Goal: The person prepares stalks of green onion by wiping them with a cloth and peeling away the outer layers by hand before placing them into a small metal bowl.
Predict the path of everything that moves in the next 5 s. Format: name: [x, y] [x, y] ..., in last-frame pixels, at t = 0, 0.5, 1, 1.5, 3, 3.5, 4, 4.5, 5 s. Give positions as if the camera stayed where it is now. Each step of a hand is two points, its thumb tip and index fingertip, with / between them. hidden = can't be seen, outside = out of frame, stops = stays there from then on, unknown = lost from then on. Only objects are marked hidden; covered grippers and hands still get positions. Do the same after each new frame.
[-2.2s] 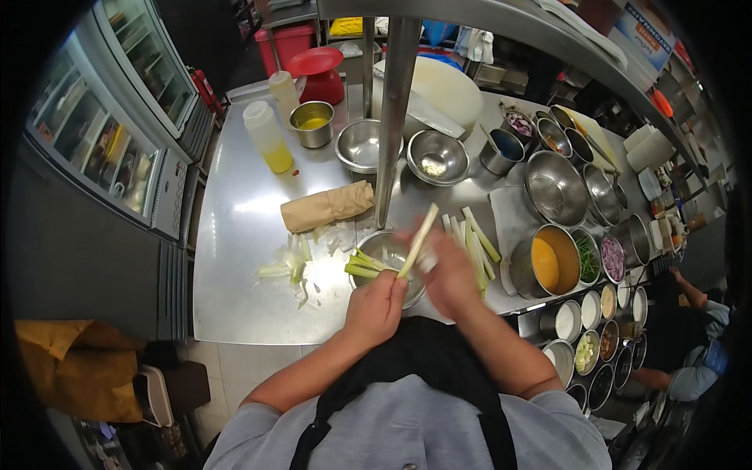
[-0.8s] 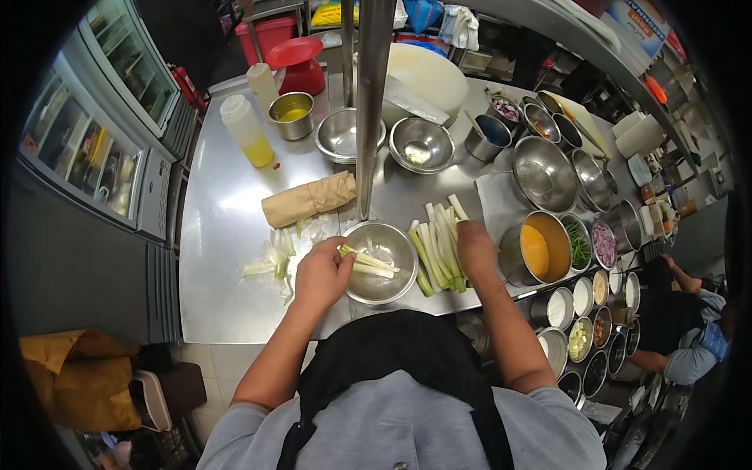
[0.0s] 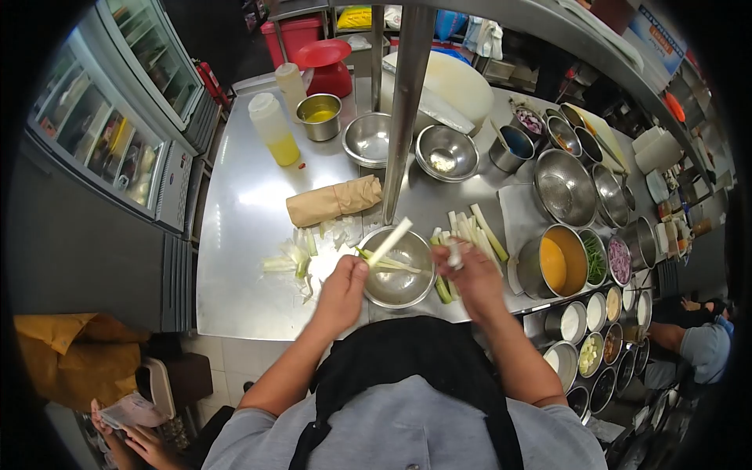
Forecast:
crumpled white wiping cloth: [454, 254] [476, 216] [478, 191] [375, 256] [492, 256] [442, 258] [428, 255] [433, 249] [490, 196]
single green onion stalk: [388, 243] [419, 253] [439, 265] [306, 231] hidden hidden hidden hidden hidden
small bunch of green onion stalks: [392, 264] [392, 264] [392, 264] [392, 264] [392, 264] [418, 234] [409, 230] [410, 237] [432, 259]
left hand: [364, 265]/[363, 271] [396, 281]/[399, 288] [418, 296]/[413, 286] [306, 266]/[310, 260] [368, 260]/[369, 251] [393, 259]/[393, 264] [399, 256]/[402, 253] [407, 266]/[402, 259] [417, 284]/[409, 278]
right hand: [464, 246]/[449, 241] [486, 198]/[475, 191] [485, 190]/[479, 189] [361, 257]/[348, 246] [487, 255]/[496, 244] [447, 237]/[436, 237] [438, 246]/[429, 240] [434, 243]/[428, 231] [488, 193]/[485, 186]

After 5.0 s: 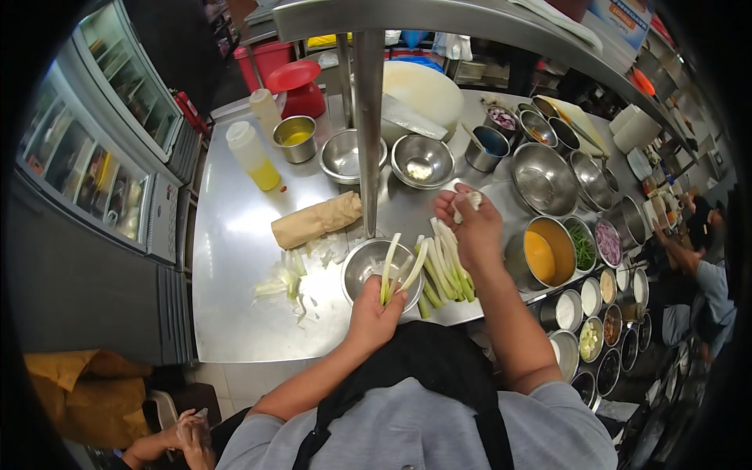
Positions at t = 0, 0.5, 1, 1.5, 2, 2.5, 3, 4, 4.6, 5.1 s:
crumpled white wiping cloth: [465, 199] [450, 223] [418, 256] [412, 263] [417, 267] [420, 267] [422, 266] [456, 219] [471, 257] [471, 214]
small bunch of green onion stalks: [401, 268] [404, 261] [390, 257] [387, 263] [387, 263] [383, 262] [375, 264] [400, 271] [403, 251] [436, 275]
long strip of onion peel: hidden hidden hidden hidden hidden hidden [404, 276] [325, 268] stops
left hand: [403, 293]/[395, 288] [405, 289]/[398, 285] [400, 284]/[392, 277] [396, 284]/[390, 284] [403, 292]/[401, 283] [398, 291]/[397, 295] [388, 290]/[380, 295] [391, 297]/[390, 296] [393, 273]/[399, 280] [418, 298]/[415, 304]
right hand: [462, 196]/[459, 190] [446, 213]/[440, 206] [408, 255]/[402, 244] [399, 267]/[394, 256] [401, 268]/[397, 265] [404, 268]/[396, 268] [408, 266]/[402, 264] [447, 210]/[435, 208] [461, 261]/[466, 253] [456, 217]/[448, 220]

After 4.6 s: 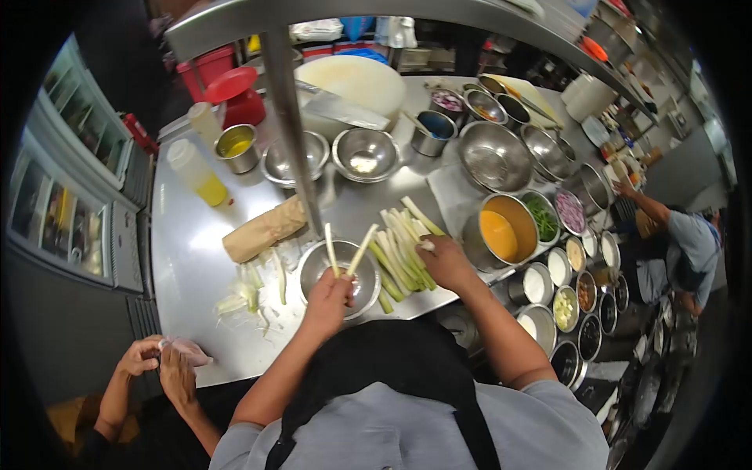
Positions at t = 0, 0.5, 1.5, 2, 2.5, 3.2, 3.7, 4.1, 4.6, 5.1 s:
small steel bowl: [340, 277] [340, 277] [340, 277] [340, 277] [340, 277] [340, 277] [340, 277] [340, 277] [338, 283] [372, 330]
crumpled white wiping cloth: [425, 246] [418, 202] [364, 259] [377, 254] [374, 260] [407, 256] [367, 252] [341, 275] [333, 266] [333, 266]
small bunch of green onion stalks: [345, 253] [385, 271] [355, 238] [367, 249] [372, 242] hidden hidden hidden hidden hidden
pile of onion peelings: [244, 294] [244, 294] [244, 294] [244, 294] [244, 294] [244, 294] [244, 294] [244, 294] [244, 294] [263, 292]
left hand: [345, 274]/[352, 280] [374, 296]/[372, 302] [348, 282]/[341, 254] [360, 280]/[359, 258] [360, 280]/[354, 255] [253, 292]/[237, 280] [296, 282]/[281, 265] [293, 279]/[278, 261] [246, 294]/[223, 279] [318, 275]/[298, 247]
right hand: [415, 251]/[420, 242] [403, 208]/[395, 211] [349, 261]/[352, 257] [363, 255]/[360, 263] [373, 259]/[371, 259] [400, 264]/[410, 256] [365, 256]/[363, 251] [353, 281]/[348, 263] [366, 274]/[376, 266] [410, 325]/[417, 325]

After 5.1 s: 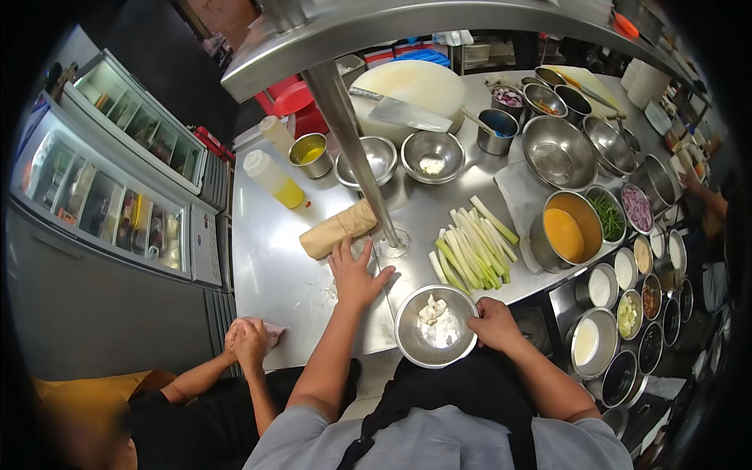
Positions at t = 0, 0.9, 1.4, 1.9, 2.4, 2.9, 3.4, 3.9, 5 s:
small steel bowl: [436, 325] [429, 371] [434, 361] [439, 360] [442, 360] [451, 359] [450, 367] [412, 359] [185, 427]
pile of onion peelings: [336, 286] [433, 372] [442, 351] stops
left hand: [388, 271]/[369, 245] [436, 366]/[434, 352] [348, 283]/[320, 268] [438, 360]/[447, 337] [407, 354]/[402, 334] [451, 369]/[445, 341] [370, 353]/[365, 342] [396, 368]/[405, 356] [204, 444]/[198, 443]
right hand: [471, 321]/[477, 322] [452, 373]/[455, 373] [459, 363]/[461, 363] [464, 356]/[466, 356] [468, 364]/[470, 365] [475, 365]/[478, 365] [479, 367]/[483, 366] [448, 348]/[458, 344] [224, 398]/[225, 393]

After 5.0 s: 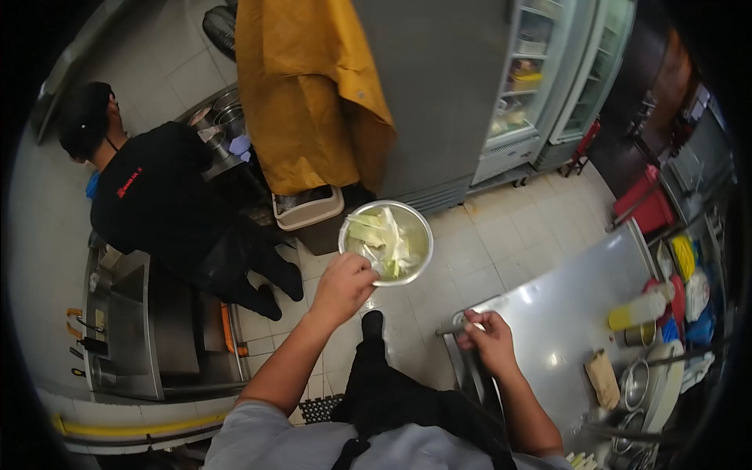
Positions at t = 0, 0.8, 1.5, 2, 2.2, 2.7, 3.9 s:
small steel bowl: [385, 243] [262, 178] [276, 204] [155, 327] [119, 322] [136, 315] hidden
left hand: [374, 287]/[374, 279] [252, 187]/[264, 183] [280, 222]/[271, 219] [161, 326]/[160, 333] [125, 326]/[126, 330] [133, 316]/[127, 316] [406, 446]/[412, 432]
right hand: [469, 325]/[474, 322] [408, 290]/[419, 285] [381, 293]/[391, 292] [387, 351]/[395, 351] [393, 369]/[401, 369] [304, 362]/[313, 364] outside

